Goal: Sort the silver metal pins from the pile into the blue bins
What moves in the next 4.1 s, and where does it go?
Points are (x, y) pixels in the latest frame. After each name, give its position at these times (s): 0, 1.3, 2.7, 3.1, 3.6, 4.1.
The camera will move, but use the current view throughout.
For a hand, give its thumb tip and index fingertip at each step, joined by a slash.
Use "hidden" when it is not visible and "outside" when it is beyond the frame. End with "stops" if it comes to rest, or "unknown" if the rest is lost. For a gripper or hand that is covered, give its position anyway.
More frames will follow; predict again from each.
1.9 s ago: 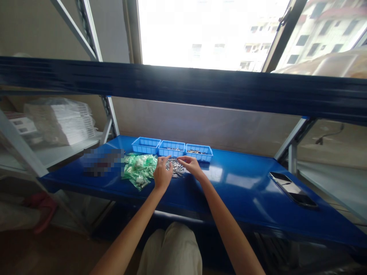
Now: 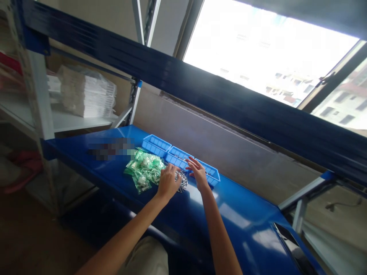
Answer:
left hand: (178, 174)/(181, 171) (181, 179)/(181, 180) (184, 174)/(182, 173) (184, 173)/(182, 174) (179, 172)/(179, 169) (177, 172)/(179, 170)
right hand: (189, 162)/(188, 157) (188, 177)/(187, 174) (189, 166)/(185, 168) (183, 167)/(177, 174) (190, 164)/(187, 164) (183, 168)/(185, 168)

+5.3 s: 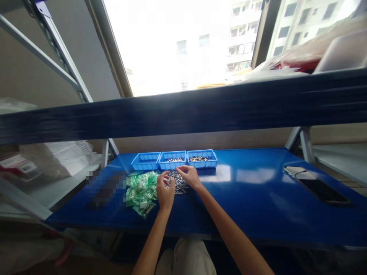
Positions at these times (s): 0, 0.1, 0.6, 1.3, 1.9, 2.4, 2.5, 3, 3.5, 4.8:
left hand: (171, 178)/(170, 173) (171, 177)/(170, 175) (178, 179)/(176, 178) (172, 179)/(171, 178) (174, 178)/(173, 177) (171, 178)/(171, 175) (170, 177)/(170, 175) (171, 179)/(173, 179) (167, 179)/(172, 181) (168, 179)/(170, 177)
right hand: (176, 169)/(176, 170) (175, 169)/(175, 169) (173, 170)/(172, 171) (170, 176)/(168, 177) (172, 174)/(171, 182) (172, 174)/(172, 179) (174, 171)/(172, 175) (178, 164)/(176, 160) (176, 185)/(179, 175) (173, 173)/(173, 174)

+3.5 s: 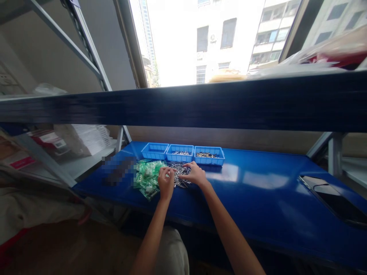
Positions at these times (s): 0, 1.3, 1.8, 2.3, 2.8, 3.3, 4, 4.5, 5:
left hand: (172, 169)/(177, 172) (173, 169)/(175, 168) (172, 167)/(172, 165) (169, 166)/(170, 166) (180, 171)/(181, 170) (175, 168)/(175, 167) (175, 169)/(178, 163) (177, 168)/(178, 165) (177, 169)/(177, 166)
right hand: (180, 176)/(183, 168) (179, 165)/(178, 166) (174, 168)/(176, 167) (171, 168)/(171, 169) (172, 165)/(172, 167) (177, 163)/(178, 166) (175, 160)/(172, 164) (176, 160)/(175, 164) (180, 160)/(179, 162)

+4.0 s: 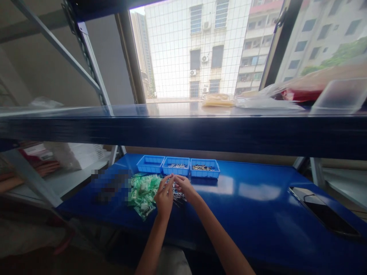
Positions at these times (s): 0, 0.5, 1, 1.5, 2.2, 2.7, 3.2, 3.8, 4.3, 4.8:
left hand: (172, 183)/(175, 177) (174, 183)/(175, 180) (174, 183)/(174, 180) (175, 185)/(174, 187) (178, 185)/(177, 186) (174, 184)/(173, 183) stops
right hand: (172, 174)/(169, 178) (173, 174)/(172, 178) (177, 174)/(176, 176) (176, 176)/(175, 178) (176, 177)/(176, 177) (178, 174)/(176, 176) (177, 174)/(174, 177) (182, 176)/(181, 180) (181, 178)/(181, 181) (184, 177)/(180, 182)

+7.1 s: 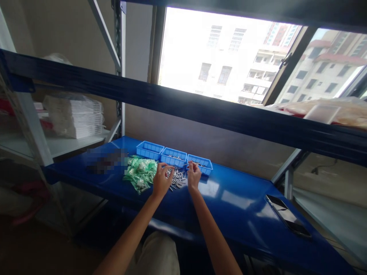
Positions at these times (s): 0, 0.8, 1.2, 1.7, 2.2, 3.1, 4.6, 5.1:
left hand: (174, 170)/(174, 168) (176, 172)/(175, 174) (174, 171)/(174, 174) (174, 171)/(173, 174) (178, 173)/(176, 172) (177, 170)/(174, 171) (176, 170)/(174, 170) (179, 172)/(176, 176)
right hand: (191, 162)/(187, 163) (182, 174)/(185, 172) (182, 174)/(184, 174) (182, 170)/(182, 171) (181, 168)/(178, 167) (181, 169)/(179, 169) (180, 169)/(178, 170) (186, 163)/(183, 163)

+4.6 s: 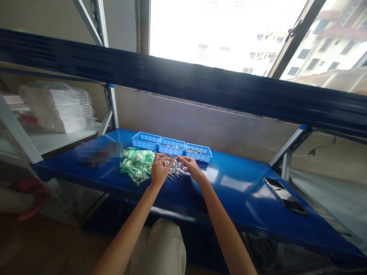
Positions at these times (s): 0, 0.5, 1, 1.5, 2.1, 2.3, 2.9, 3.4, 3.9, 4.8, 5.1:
handful of silver metal pins: (166, 163) (168, 165) (174, 170) (173, 170) (173, 170) (173, 170) (172, 170) (172, 171) (164, 164) stops
left hand: (174, 160)/(173, 160) (177, 162)/(174, 165) (182, 166)/(178, 173) (180, 166)/(176, 174) (180, 166)/(177, 174) (179, 167)/(177, 174) (179, 167)/(176, 173) (179, 166)/(176, 173) (168, 159)/(170, 165) (174, 159)/(173, 158) (175, 161)/(173, 162)
right hand: (179, 158)/(176, 159) (184, 152)/(181, 152) (184, 148)/(182, 147) (186, 151)/(186, 150) (189, 152)/(189, 151) (189, 152)/(189, 151) (188, 154)/(188, 151) (188, 154)/(188, 151) (175, 160)/(177, 156) (177, 151)/(176, 146) (174, 153)/(172, 147)

